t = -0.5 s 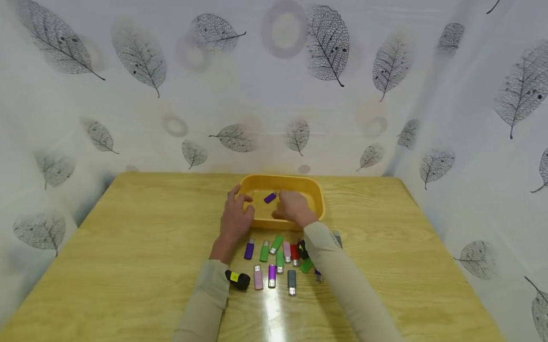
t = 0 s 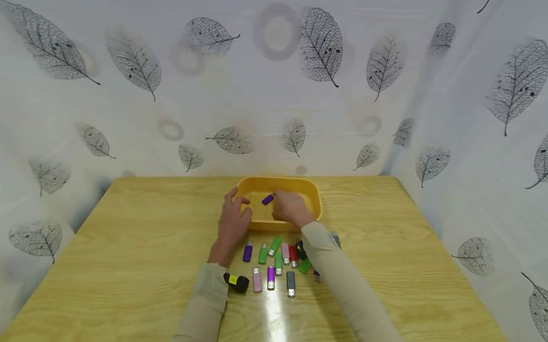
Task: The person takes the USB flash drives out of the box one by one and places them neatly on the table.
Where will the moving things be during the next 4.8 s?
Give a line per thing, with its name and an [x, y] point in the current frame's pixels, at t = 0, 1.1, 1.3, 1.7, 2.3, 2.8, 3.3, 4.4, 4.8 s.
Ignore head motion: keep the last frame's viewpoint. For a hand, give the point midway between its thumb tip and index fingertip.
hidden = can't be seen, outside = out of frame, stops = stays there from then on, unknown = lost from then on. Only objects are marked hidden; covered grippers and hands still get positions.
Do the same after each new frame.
purple USB flash drive: [268, 199] [269, 204] [274, 207] [285, 212] [304, 222] hidden hidden hidden hidden
right hand: [274, 207] [271, 206] [272, 207] [275, 208] [299, 230] [328, 263] [331, 272] [328, 271] [326, 268]

